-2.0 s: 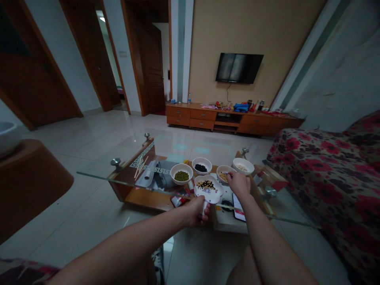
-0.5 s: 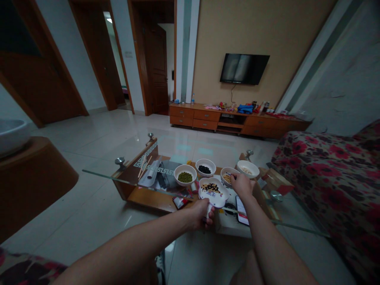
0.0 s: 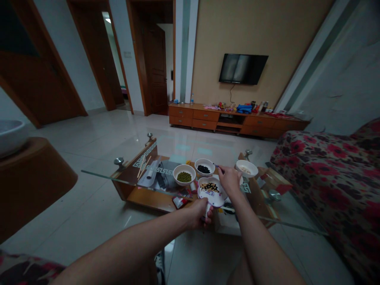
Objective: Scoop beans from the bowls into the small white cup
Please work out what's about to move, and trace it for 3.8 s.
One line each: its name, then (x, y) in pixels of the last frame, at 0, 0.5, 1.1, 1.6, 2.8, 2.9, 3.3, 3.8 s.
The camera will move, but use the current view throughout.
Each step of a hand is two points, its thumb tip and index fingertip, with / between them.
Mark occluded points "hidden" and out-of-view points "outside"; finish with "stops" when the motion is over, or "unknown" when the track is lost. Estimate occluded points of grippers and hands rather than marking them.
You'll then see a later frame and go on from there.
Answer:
small purple-handled utensil: (217, 166) (219, 173) (218, 186) (215, 189) (212, 188) (212, 188) (213, 175) (215, 175)
right hand: (219, 169)/(218, 167) (220, 174)/(217, 173) (216, 189)/(215, 188) (213, 191)/(213, 190) (212, 190)/(211, 190) (212, 189)/(211, 190) (213, 177)/(211, 175) (215, 177)/(214, 175)

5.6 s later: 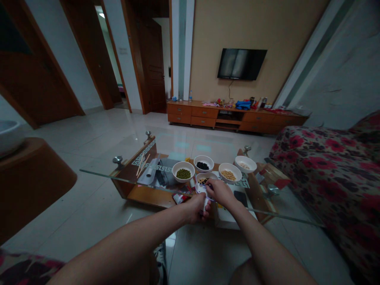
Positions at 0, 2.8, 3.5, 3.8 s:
small purple-handled utensil: (207, 184) (214, 173) (209, 183) (208, 183)
right hand: (207, 187)/(206, 186) (213, 176)/(213, 175) (208, 186)/(207, 186) (208, 187)/(207, 186)

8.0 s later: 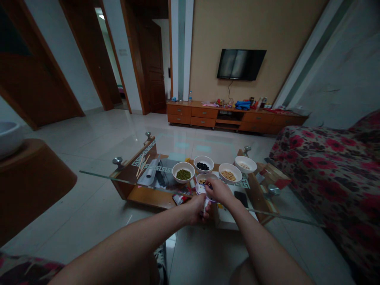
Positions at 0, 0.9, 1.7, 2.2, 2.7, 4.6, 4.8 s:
small purple-handled utensil: (207, 184) (207, 184) (209, 185) (208, 184) (208, 184) (224, 187) (225, 188)
right hand: (206, 187)/(206, 187) (207, 186)/(206, 187) (209, 187)/(208, 187) (208, 187)/(207, 187) (207, 186)/(207, 185) (224, 188)/(224, 189) (225, 189)/(224, 189)

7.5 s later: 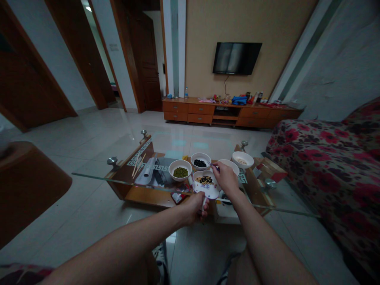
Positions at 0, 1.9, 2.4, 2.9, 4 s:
small purple-handled utensil: (214, 166) (207, 184) (209, 179) (230, 169) (213, 183)
right hand: (213, 167)/(213, 166) (206, 187)/(205, 185) (209, 181)/(208, 180) (229, 170)/(231, 170) (212, 185)/(211, 184)

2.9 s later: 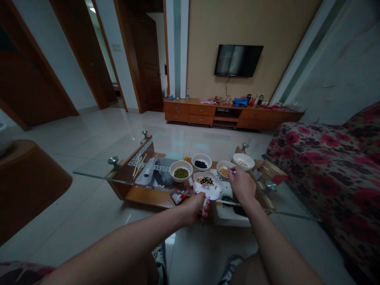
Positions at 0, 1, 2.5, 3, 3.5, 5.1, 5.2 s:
small purple-handled utensil: (230, 170) (214, 184) (213, 181) (229, 171) (217, 178) (211, 184) (211, 184)
right hand: (230, 171)/(232, 171) (212, 186)/(212, 185) (212, 183)/(212, 183) (229, 173)/(231, 172) (216, 179)/(217, 179) (211, 187)/(211, 186) (211, 187)/(211, 186)

